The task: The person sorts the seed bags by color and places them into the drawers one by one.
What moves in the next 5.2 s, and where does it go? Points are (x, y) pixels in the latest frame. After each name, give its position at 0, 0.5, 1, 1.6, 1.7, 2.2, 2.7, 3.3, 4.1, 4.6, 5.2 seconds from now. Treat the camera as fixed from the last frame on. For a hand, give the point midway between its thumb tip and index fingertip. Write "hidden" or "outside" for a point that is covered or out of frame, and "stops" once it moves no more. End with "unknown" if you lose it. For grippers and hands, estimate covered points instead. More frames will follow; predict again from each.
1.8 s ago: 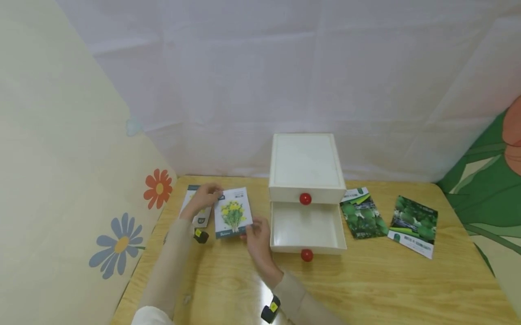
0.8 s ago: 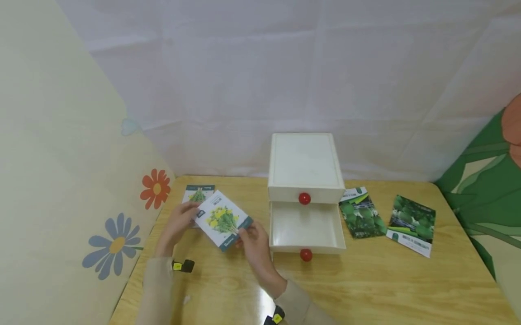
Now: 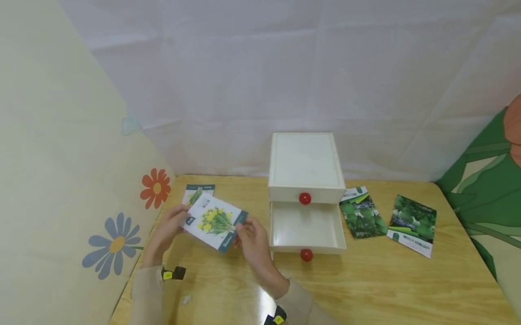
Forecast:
white seed packet with yellow flowers: (214, 222) (211, 223) (211, 230) (226, 233) (230, 233) (246, 233) (263, 232) (276, 230) (290, 231) (296, 230) (303, 228)
left hand: (192, 212) (187, 213) (186, 222) (199, 229) (203, 228) (217, 234) (232, 234) (246, 230) (259, 231) (266, 230) (271, 236)
right hand: (238, 225) (234, 229) (238, 236) (259, 237) (264, 237) (282, 235) (298, 232) (312, 231) (326, 232) (334, 232) (340, 227)

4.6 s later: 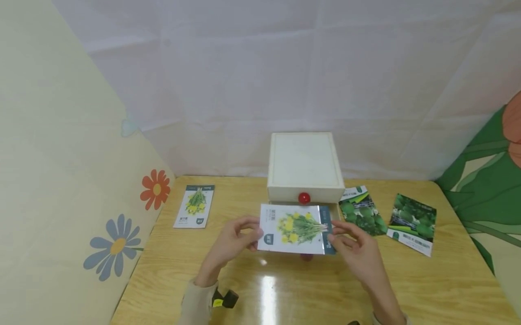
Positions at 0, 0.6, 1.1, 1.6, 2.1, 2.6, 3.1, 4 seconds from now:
white seed packet with yellow flowers: (296, 229) (302, 227) (304, 226) (306, 223) (305, 219) (305, 218) (304, 224) (304, 224)
left hand: (265, 230) (271, 236) (273, 235) (277, 229) (276, 231) (277, 231) (275, 229) (251, 222)
right hand: (334, 232) (339, 226) (341, 226) (343, 225) (342, 225) (341, 226) (342, 225) (309, 243)

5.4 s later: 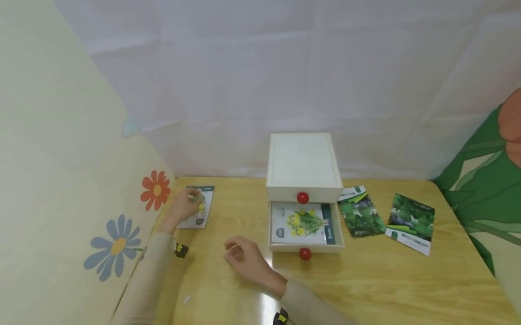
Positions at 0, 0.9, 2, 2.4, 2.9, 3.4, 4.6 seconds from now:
white seed packet with yellow flowers: (199, 208) (197, 206) (199, 206) (200, 209) (196, 214) (196, 222) (195, 229)
left hand: (200, 197) (194, 190) (198, 193) (200, 196) (193, 199) (188, 205) (177, 212)
right hand: (225, 253) (212, 235) (205, 225) (209, 225) (211, 227) (213, 225) (209, 236)

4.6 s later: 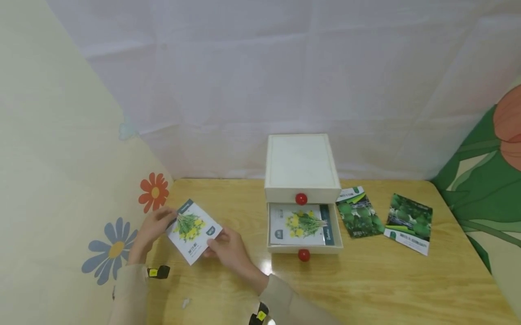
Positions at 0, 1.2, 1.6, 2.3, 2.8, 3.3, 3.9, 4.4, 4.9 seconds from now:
white seed packet with yellow flowers: (194, 231) (200, 230) (212, 228) (239, 235) (255, 236) (269, 234) (288, 233) (300, 229) (304, 226)
left hand: (176, 214) (176, 216) (185, 221) (209, 235) (224, 238) (237, 236) (255, 236) (269, 234) (272, 230)
right hand: (208, 238) (227, 236) (246, 231) (276, 236) (292, 233) (306, 231) (325, 231) (338, 233) (342, 235)

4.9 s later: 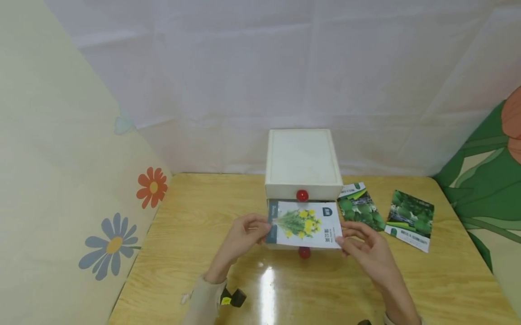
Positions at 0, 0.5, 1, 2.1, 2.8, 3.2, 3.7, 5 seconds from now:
white seed packet with yellow flowers: (304, 224) (303, 221) (303, 217) (303, 214) stops
white drawer with red knob: (304, 248) (304, 248) (304, 248) (304, 248) (304, 248) (304, 248) (304, 248) (302, 235)
left hand: (272, 228) (273, 231) (272, 231) (273, 224) (265, 205) (265, 188) (270, 176) (273, 178)
right hand: (343, 234) (342, 229) (340, 225) (340, 220) (340, 229) (326, 244) (306, 254) (301, 254)

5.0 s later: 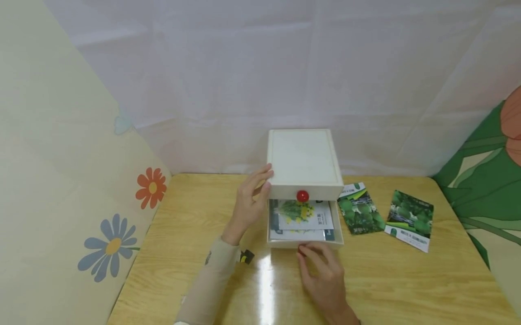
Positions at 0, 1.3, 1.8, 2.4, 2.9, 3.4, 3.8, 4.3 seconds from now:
white drawer with red knob: (304, 237) (303, 226) (304, 224) (303, 223) (303, 221) (303, 220) stops
right hand: (302, 255) (298, 241) (298, 240) (298, 238) (298, 236) (298, 234) stops

